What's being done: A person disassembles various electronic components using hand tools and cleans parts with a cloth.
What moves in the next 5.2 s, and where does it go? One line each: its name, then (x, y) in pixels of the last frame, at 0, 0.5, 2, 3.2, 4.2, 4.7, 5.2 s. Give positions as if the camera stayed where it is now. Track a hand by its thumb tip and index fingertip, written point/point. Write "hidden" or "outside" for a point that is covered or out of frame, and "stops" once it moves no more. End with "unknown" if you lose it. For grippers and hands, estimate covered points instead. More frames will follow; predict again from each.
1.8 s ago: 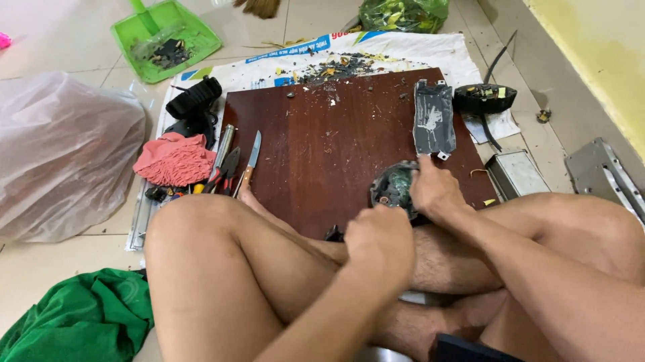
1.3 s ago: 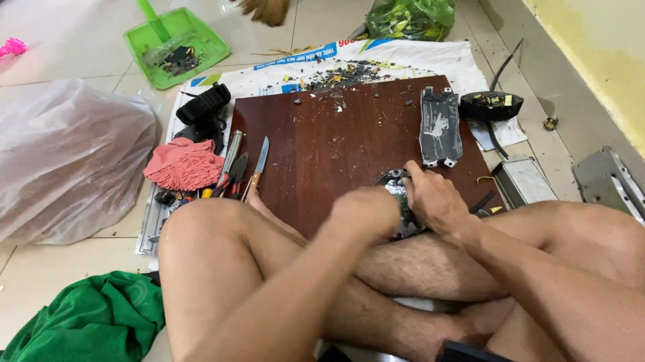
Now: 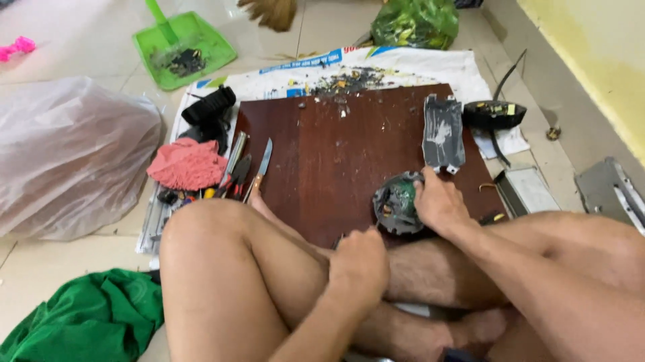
round black housing with circuit board: (400, 204) (398, 199) (411, 179) (415, 167) (418, 159) (401, 164) (426, 171)
blue-handled screwdriver: hidden (374, 222) (358, 193) (326, 120) (340, 94) (318, 137) (322, 153)
small copper coil: (386, 209) (386, 209) (386, 209) (386, 209) (373, 64) (380, 152) (391, 165)
left hand: (372, 255)/(369, 249) (362, 247)/(361, 247) (347, 223)/(348, 209) (314, 136)/(316, 130) (321, 101)/(331, 95) (295, 140)/(304, 136) (343, 199)/(338, 190)
right hand: (419, 185)/(422, 178) (411, 182)/(413, 171) (413, 175)/(435, 164) (423, 174)/(446, 161) (423, 166)/(450, 158) (407, 168)/(419, 150) (382, 174)/(383, 169)

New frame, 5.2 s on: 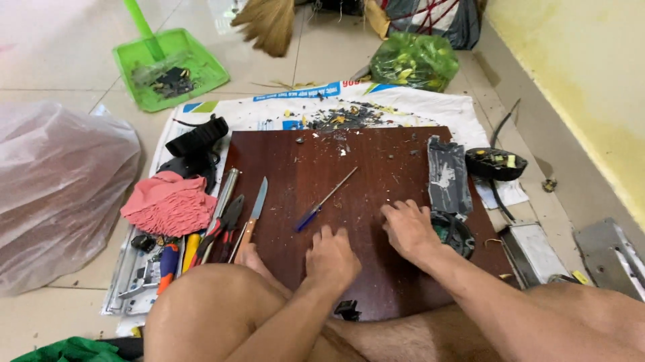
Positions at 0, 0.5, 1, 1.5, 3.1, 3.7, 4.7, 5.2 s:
red-handled pliers: (222, 230) (222, 230) (222, 230) (222, 230) (236, 200) (247, 207) (417, 268) (410, 264)
small copper coil: (407, 239) (421, 256) (440, 277) (442, 264) (423, 266) (453, 261) (442, 273) (453, 257)
left hand: (347, 254)/(342, 242) (356, 282)/(355, 275) (361, 305)/(364, 298) (353, 293)/(356, 289) (253, 221)/(250, 231) (254, 216)/(243, 223) (413, 273)/(422, 270) (390, 288)/(391, 246)
right hand: (388, 228)/(388, 222) (432, 256)/(430, 275) (442, 270)/(434, 262) (444, 264)/(439, 252) (424, 266)/(418, 256) (448, 258)/(443, 255) (444, 272)/(434, 257) (457, 260)/(448, 245)

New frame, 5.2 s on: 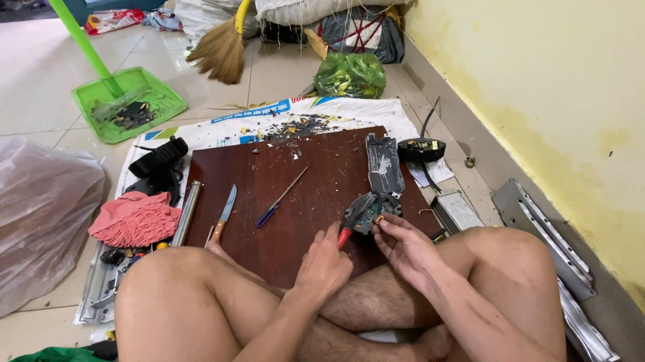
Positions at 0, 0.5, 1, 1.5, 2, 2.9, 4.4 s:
red-handled pliers: (346, 232) (349, 244) (327, 235) (327, 240) (327, 235) (337, 241) (320, 214)
small copper coil: (380, 220) (380, 220) (369, 228) (363, 234) (350, 206) hidden (321, 191)
left hand: (335, 258)/(334, 225) (331, 270)/(335, 231) (319, 258)/(327, 214) (320, 266)/(324, 220) (318, 251)/(318, 243) (334, 264)/(328, 254) (333, 236)/(318, 228)
right hand: (387, 224)/(381, 215) (387, 225)/(383, 216) (379, 227)/(376, 220) (373, 234)/(374, 227) (390, 214)/(374, 220) (342, 212)/(347, 226) (319, 286)/(309, 258)

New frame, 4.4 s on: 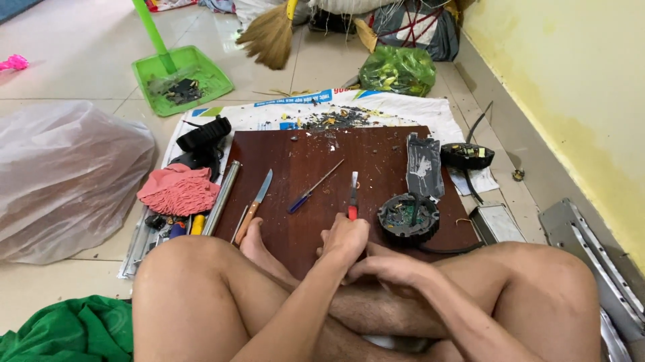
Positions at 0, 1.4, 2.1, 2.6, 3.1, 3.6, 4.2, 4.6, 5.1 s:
red-handled pliers: (353, 206) (359, 223) (357, 223) (359, 227) (348, 226) (357, 229) (350, 212) (354, 212) (357, 228)
small copper coil: (356, 183) (388, 199) (392, 203) (386, 210) (380, 220) (393, 203) (349, 184) (358, 185) (375, 205)
left hand: (363, 230)/(348, 220) (345, 240)/(343, 225) (351, 240)/(346, 226) (343, 244)/(340, 234) (343, 245)/(340, 217) (347, 246)/(340, 232) (354, 232)/(351, 230) (358, 235)/(353, 238) (351, 244)/(344, 238)
right hand: (344, 278)/(336, 249) (402, 195)/(385, 207) (398, 203)/(395, 196) (398, 203)/(395, 205) (382, 213)/(395, 217) (396, 198)/(391, 211) (338, 267)/(347, 239) (339, 266)/(355, 235) (386, 207)/(379, 204)

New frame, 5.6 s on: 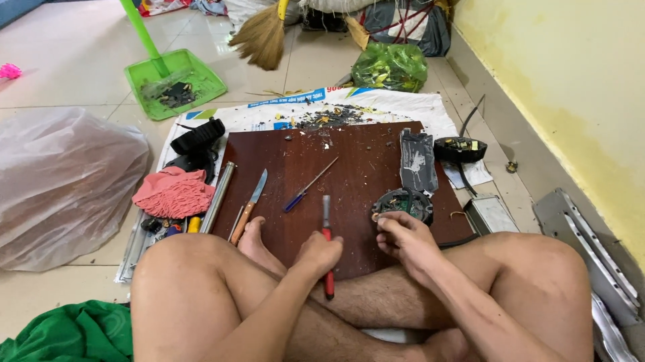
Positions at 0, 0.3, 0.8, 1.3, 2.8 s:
red-handled pliers: (326, 237) (334, 268) stops
small copper coil: (376, 217) (364, 223) (368, 223) (370, 226) (369, 232)
left hand: (339, 243)/(326, 242) (353, 216)/(344, 215) (363, 227)/(365, 220) (364, 227)/(369, 222) (368, 235)/(362, 224)
right hand: (377, 220)/(377, 217) (368, 227)/(368, 222) (372, 225)/(368, 226) (376, 227)/(371, 227) (372, 231)/(368, 233)

